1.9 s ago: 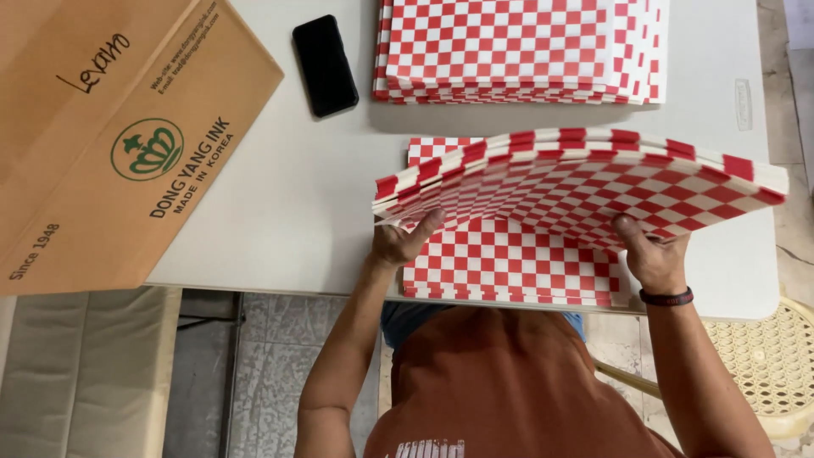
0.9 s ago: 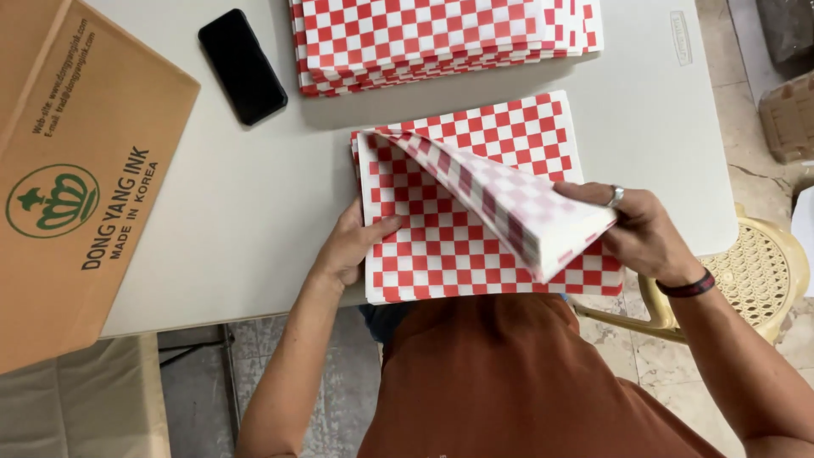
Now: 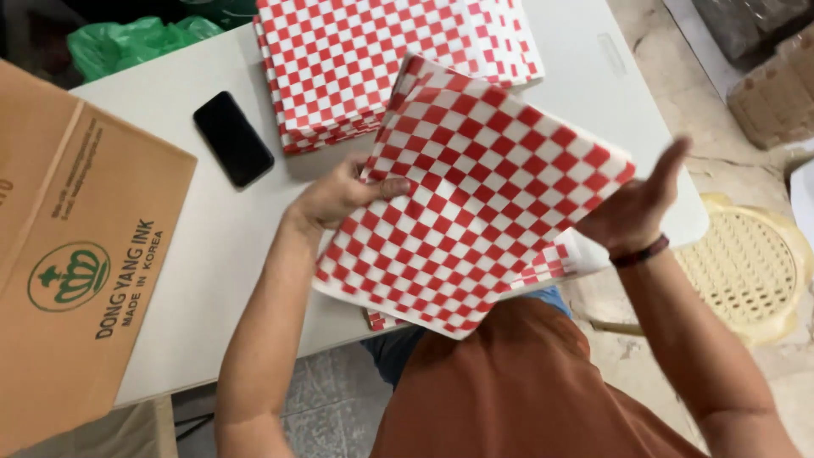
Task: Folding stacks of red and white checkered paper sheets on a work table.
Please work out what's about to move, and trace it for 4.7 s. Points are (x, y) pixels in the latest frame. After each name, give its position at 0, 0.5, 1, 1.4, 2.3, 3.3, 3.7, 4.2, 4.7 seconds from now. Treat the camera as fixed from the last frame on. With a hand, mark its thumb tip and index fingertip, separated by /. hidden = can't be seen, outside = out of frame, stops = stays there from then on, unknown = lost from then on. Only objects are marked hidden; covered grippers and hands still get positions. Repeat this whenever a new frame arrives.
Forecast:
stack of red and white checkered paper sheets: (464, 204) (479, 270) (475, 272) (478, 294) (473, 268) (489, 213) (487, 192) (487, 176) (478, 262)
left hand: (407, 189)/(412, 173) (435, 266)/(414, 238) (425, 259)/(403, 233) (423, 277)/(404, 227) (417, 253)/(405, 245) (396, 287)/(379, 241) (403, 250)/(383, 220) (393, 248)/(375, 211) (432, 259)/(418, 239)
right hand: (675, 143)/(556, 129) (508, 199)/(493, 165) (488, 195)/(503, 177) (484, 227)/(457, 198) (514, 203)/(512, 183) (568, 218)/(571, 204) (540, 200)/(540, 179) (531, 194)/(537, 202) (511, 228)/(521, 220)

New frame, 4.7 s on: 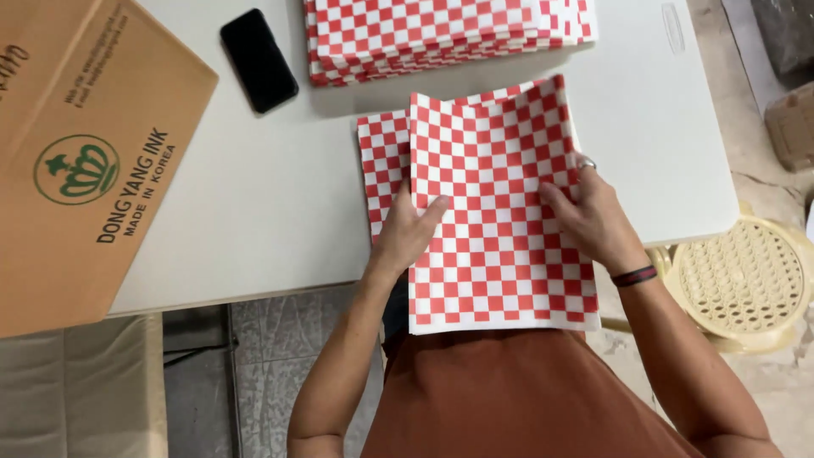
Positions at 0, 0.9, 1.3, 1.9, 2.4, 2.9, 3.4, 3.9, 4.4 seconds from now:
stack of red and white checkered paper sheets: (499, 214) (497, 219) (501, 238) (504, 235) (499, 229) (510, 206) (496, 177) (486, 185) (488, 182)
left hand: (453, 202)/(439, 182) (451, 205)/(435, 170) (446, 223)/(450, 158) (448, 232)/(466, 175) (457, 211)/(422, 149) (438, 207)/(426, 175) (475, 95)/(508, 64) (472, 132)/(484, 90) (477, 118)/(471, 80)
right hand: (538, 183)/(550, 178) (544, 191)/(548, 153) (532, 218)/(523, 196) (541, 218)/(524, 207) (549, 204)/(540, 143) (573, 171)/(579, 164) (546, 226)/(548, 239) (548, 257)/(545, 277) (647, 250)/(621, 256)

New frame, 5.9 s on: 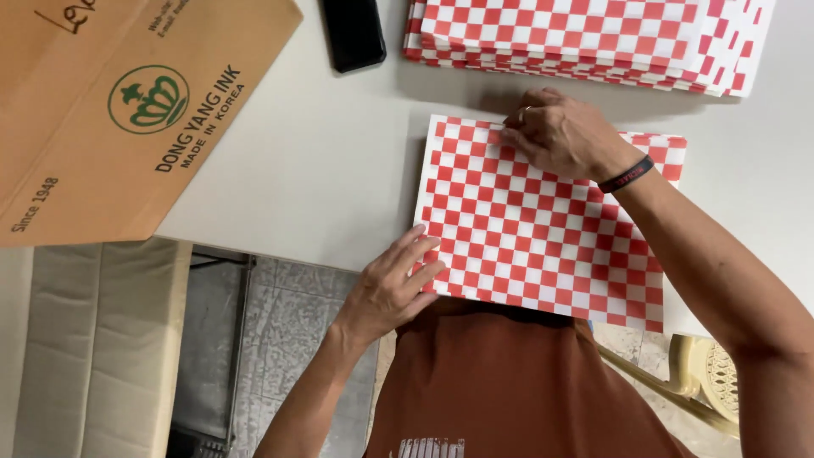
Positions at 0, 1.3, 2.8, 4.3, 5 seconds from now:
stack of red and white checkered paper sheets: (544, 219) (550, 207) (539, 203) (538, 216) (524, 209)
left hand: (438, 288)/(440, 267) (445, 220)/(405, 172) (454, 203)/(436, 140) (470, 152)/(469, 103) (603, 151)/(600, 120)
right hand: (506, 134)/(529, 144) (648, 231)/(677, 228) (616, 323)/(631, 296) (651, 217)/(684, 177) (644, 167)/(643, 139)

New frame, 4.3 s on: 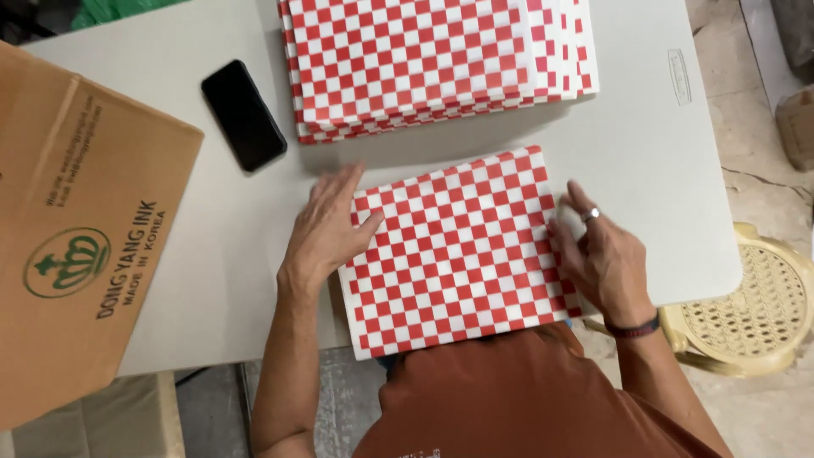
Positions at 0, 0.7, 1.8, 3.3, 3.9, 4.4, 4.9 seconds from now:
left hand: (379, 214)/(365, 171) (496, 176)/(485, 150) (490, 189)/(487, 165) (491, 185)/(466, 195) (470, 178)/(481, 195) (483, 190)/(462, 197) (485, 190)/(462, 201)
right hand: (553, 223)/(566, 181) (530, 183)/(523, 158) (585, 163)/(546, 142) (543, 175)/(514, 164) (553, 170)/(522, 159) (542, 179)/(508, 170) (549, 167)/(519, 158)

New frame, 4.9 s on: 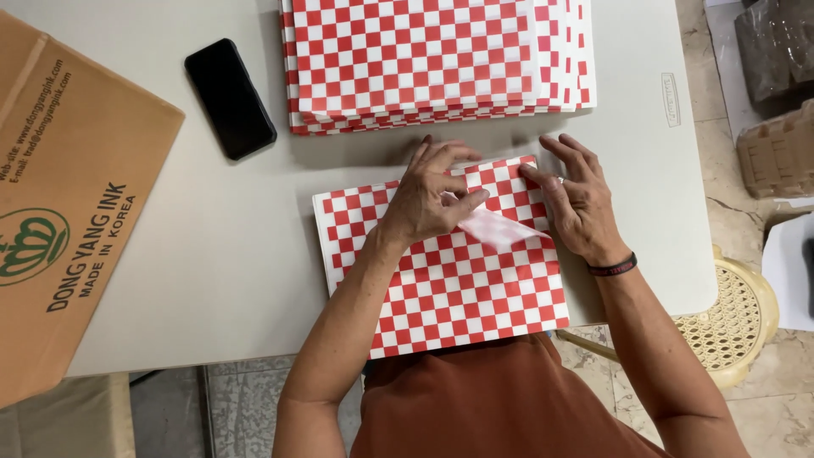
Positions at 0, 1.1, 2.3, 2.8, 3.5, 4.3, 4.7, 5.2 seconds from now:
left hand: (486, 197)/(461, 207) (487, 194)/(464, 206) (482, 197)/(480, 158) (487, 201)/(469, 196) (487, 188)/(467, 207) (480, 196)/(465, 209) (481, 197)/(481, 166) (483, 194)/(470, 202)

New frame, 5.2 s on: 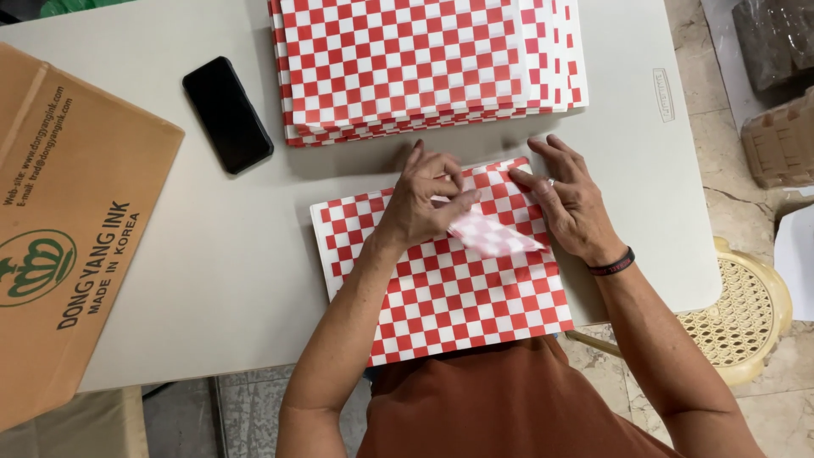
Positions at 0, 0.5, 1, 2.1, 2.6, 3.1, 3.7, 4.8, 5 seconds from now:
left hand: (476, 199)/(464, 208) (471, 201)/(471, 165) (479, 202)/(465, 200) (478, 200)/(467, 179) (479, 203)/(466, 198) (486, 204)/(474, 177) (483, 201)/(470, 178) (482, 199)/(471, 170) (484, 207)/(475, 166)
right hand: (541, 181)/(512, 171) (558, 176)/(524, 155) (534, 189)/(505, 177) (556, 178)/(521, 159) (540, 184)/(510, 174) (532, 198)/(504, 180) (539, 183)/(511, 173) (534, 190)/(508, 176) (538, 187)/(517, 164)

